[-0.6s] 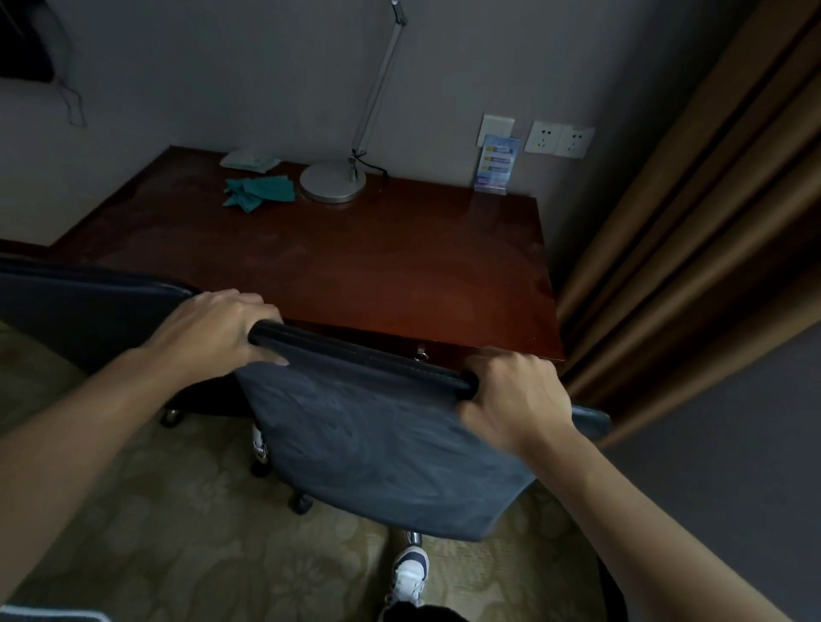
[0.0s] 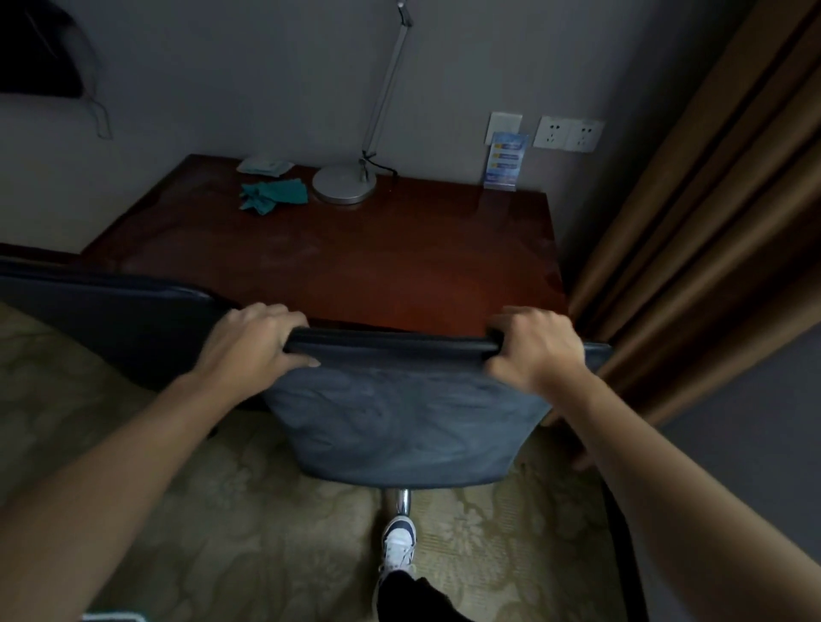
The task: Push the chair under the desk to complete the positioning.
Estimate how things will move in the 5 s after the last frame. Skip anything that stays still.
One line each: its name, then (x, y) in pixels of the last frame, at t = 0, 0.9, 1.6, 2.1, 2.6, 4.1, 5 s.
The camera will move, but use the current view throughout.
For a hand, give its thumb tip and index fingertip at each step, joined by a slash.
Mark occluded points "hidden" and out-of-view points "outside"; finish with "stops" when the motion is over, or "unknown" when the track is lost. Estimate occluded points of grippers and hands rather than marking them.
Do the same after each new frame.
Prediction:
office chair with gray-blue backrest: (408, 410) (398, 416) (383, 533) (384, 459) (381, 373) (420, 379) (441, 376)
left hand: (318, 363)/(303, 341) (314, 366)/(298, 343) (282, 475)/(267, 456) (325, 391)/(311, 364) (339, 315)/(328, 294) (361, 328)/(344, 299) (358, 324)/(351, 296)
right hand: (487, 360)/(497, 348) (480, 369)/(483, 352) (487, 511)/(476, 473) (508, 415)/(503, 395) (493, 339)/(495, 334) (513, 335)/(507, 319) (518, 335)/(516, 323)

